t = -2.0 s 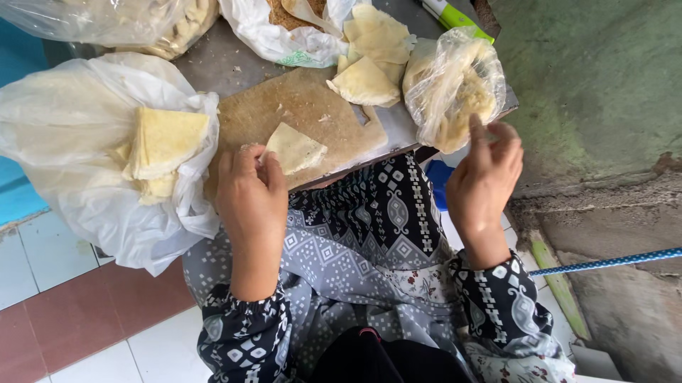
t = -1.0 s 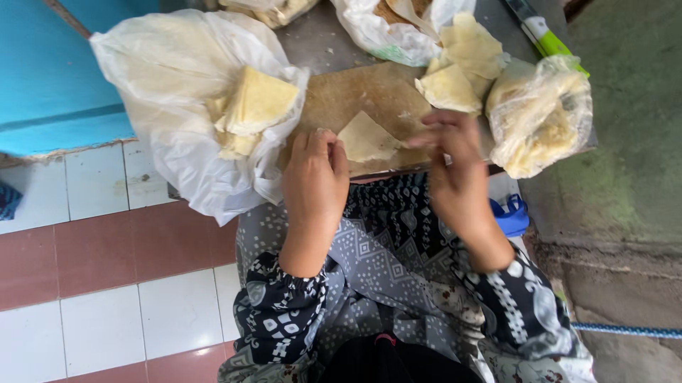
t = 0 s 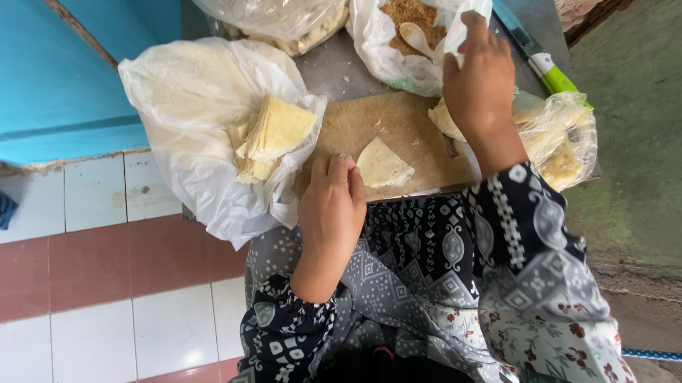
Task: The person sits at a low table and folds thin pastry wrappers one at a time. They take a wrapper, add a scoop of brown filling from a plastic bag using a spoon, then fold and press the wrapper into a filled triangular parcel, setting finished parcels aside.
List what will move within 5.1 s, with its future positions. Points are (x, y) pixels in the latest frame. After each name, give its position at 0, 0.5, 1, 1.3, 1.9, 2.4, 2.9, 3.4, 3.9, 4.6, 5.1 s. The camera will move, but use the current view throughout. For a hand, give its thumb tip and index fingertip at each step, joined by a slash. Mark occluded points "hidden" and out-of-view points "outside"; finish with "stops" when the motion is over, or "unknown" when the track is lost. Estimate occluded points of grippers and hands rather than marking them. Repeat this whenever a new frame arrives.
small pale spoon: (420, 43) (418, 38) (430, 38) (445, 41) (439, 82) (401, 169) (397, 178) (433, 39) stops
left hand: (355, 170)/(349, 167) (358, 168)/(353, 165) (358, 166)/(353, 158) (357, 166)/(352, 154) (356, 166)/(351, 152) (358, 165)/(354, 150) (363, 164)/(358, 145) (370, 166)/(366, 150) (370, 169)/(367, 159) (371, 170)/(375, 158) (373, 171)/(377, 161)
right hand: (454, 61)/(468, 19) (444, 56)/(461, 15) (468, 32)/(475, 20) (486, 37)/(490, 26) (491, 82)/(499, 57) (448, 182)/(458, 157) (422, 222)/(411, 203) (451, 107)/(474, 42) (403, 145)/(437, 75) (400, 178)/(400, 125) (399, 178)/(410, 121)

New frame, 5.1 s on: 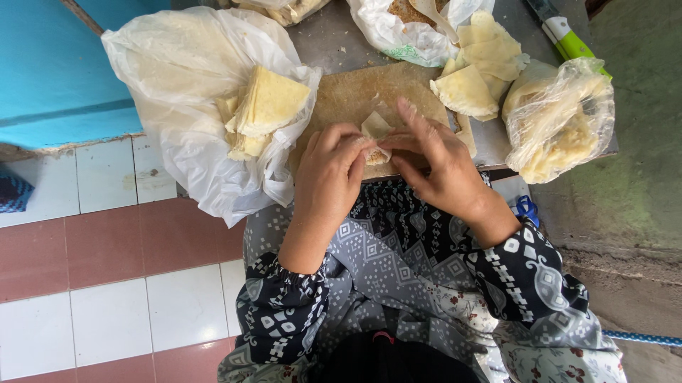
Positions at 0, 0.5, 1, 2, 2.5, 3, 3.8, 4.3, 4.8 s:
triangular pastry wrapper: (376, 139) (376, 136) (380, 136) (371, 137) (371, 132) (370, 130) (369, 114) (325, 90) hidden
left hand: (365, 151)/(369, 141) (374, 167)/(370, 155) (372, 141)/(365, 135) (369, 137)/(361, 132) (363, 138)/(350, 137) (362, 142)/(359, 134) (355, 128)/(342, 71) (140, 69)/(89, 22) (120, 88)/(81, 57)
right hand: (393, 158)/(401, 96) (386, 152)/(420, 83) (385, 148)/(417, 76) (385, 145)/(388, 74) (382, 143)/(394, 76) (383, 143)/(378, 98) (379, 128)/(381, 59) (330, 94)/(332, 14) unknown

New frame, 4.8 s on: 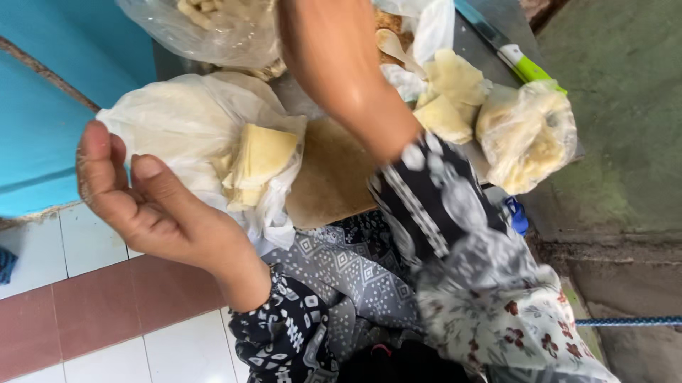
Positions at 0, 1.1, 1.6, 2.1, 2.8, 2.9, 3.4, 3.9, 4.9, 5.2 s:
triangular pastry wrapper: hidden (389, 159) (384, 183) (372, 172) (362, 169) stops
torn pastry wrapper piece: hidden hidden (450, 124) (436, 105) (446, 109) (470, 96) (451, 84) (420, 129) (405, 158) (372, 151)
left hand: (142, 160)/(104, 137) (364, 149)/(380, 135) (368, 175)/(364, 162) (360, 163)/(347, 144) (450, 119)/(438, 92) (456, 109)/(449, 72) (422, 96)/(422, 91) (411, 122)/(410, 117) (404, 176)/(404, 165) (376, 154)/(376, 151)

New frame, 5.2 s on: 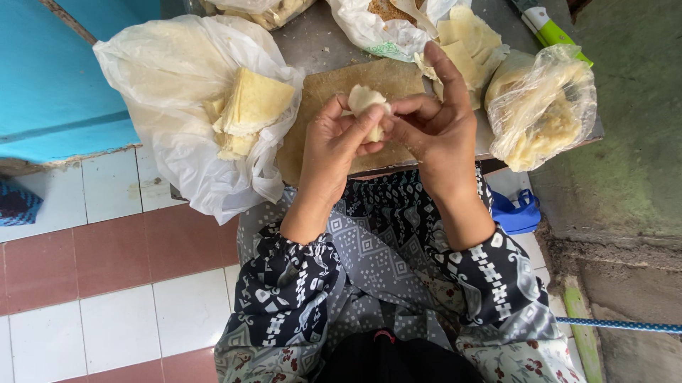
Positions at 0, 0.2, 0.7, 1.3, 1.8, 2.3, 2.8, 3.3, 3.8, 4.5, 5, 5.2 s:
triangular pastry wrapper: (353, 125) (353, 125) (353, 125) (353, 125) (353, 125) (353, 125) (353, 125) (353, 125) (358, 129) (357, 131) (339, 112) (336, 114)
torn pastry wrapper piece: (368, 109) (377, 112) (376, 135) (387, 126) (387, 143) (417, 154) (451, 111) (367, 147) (364, 145) (363, 144) (354, 132) (353, 133)
pastry wrapper scrap: hidden hidden hidden hidden hidden (512, 146) (482, 120) (455, 97) stops
left hand: (370, 111)/(372, 109) (369, 111)/(369, 112) (363, 110)/(374, 101) (384, 138)/(365, 71) (392, 144)/(361, 66) (424, 148)/(434, 87) (443, 100)/(447, 81) (355, 141)/(352, 144) (342, 141)/(338, 139) (326, 139)/(324, 131) (329, 153)/(335, 125) (326, 155)/(333, 126)
right hand: (391, 117)/(434, 47) (403, 111)/(438, 42) (386, 126)/(411, 49) (396, 137)/(435, 47) (397, 134)/(409, 70) (524, 124)/(520, 80) (474, 102)/(499, 45) (377, 137)/(386, 70) (451, 146)/(464, 94) (556, 200)/(541, 174) (375, 130)/(336, 98) (383, 126)/(337, 94)

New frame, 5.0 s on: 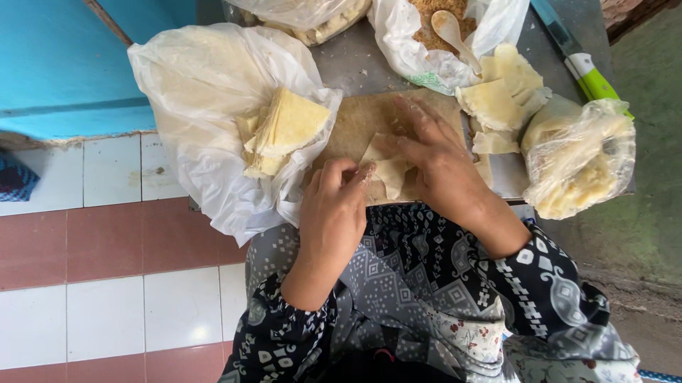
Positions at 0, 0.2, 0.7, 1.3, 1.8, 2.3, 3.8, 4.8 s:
small pale spoon: (453, 35) (453, 35) (451, 38) (449, 37) (477, 37) (423, 146) (447, 42) (447, 42)
left hand: (360, 191)/(372, 163) (357, 192)/(369, 164) (360, 165)/(348, 155) (368, 160)/(357, 160) (374, 167)/(365, 166) (368, 170)/(361, 150) (378, 172)/(375, 165) (381, 171)/(374, 168)
right hand: (410, 170)/(375, 136) (417, 166)/(375, 129) (470, 61)/(493, 32) (485, 34)/(479, 36) (519, 35)/(509, 37) (474, 149)/(468, 143) (412, 157)/(420, 153) (415, 157)/(418, 133)

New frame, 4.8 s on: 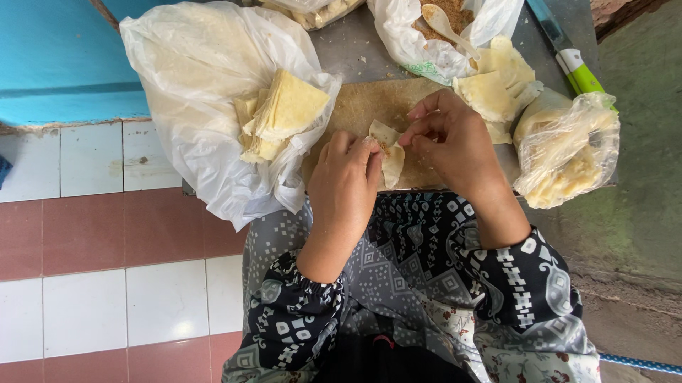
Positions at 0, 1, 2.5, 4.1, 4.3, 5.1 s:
triangular pastry wrapper: (386, 149) (380, 142) (378, 141) (372, 134) (371, 121) hidden
left hand: (380, 156)/(373, 153) (382, 163)/(377, 153) (376, 147)/(365, 143) (369, 152)/(362, 125) (369, 142)/(359, 94) (162, 58)/(119, 27)
right hand: (413, 144)/(416, 119) (390, 153)/(397, 146) (392, 151)/(389, 142) (386, 151)/(381, 125) (380, 146)/(382, 98) unknown

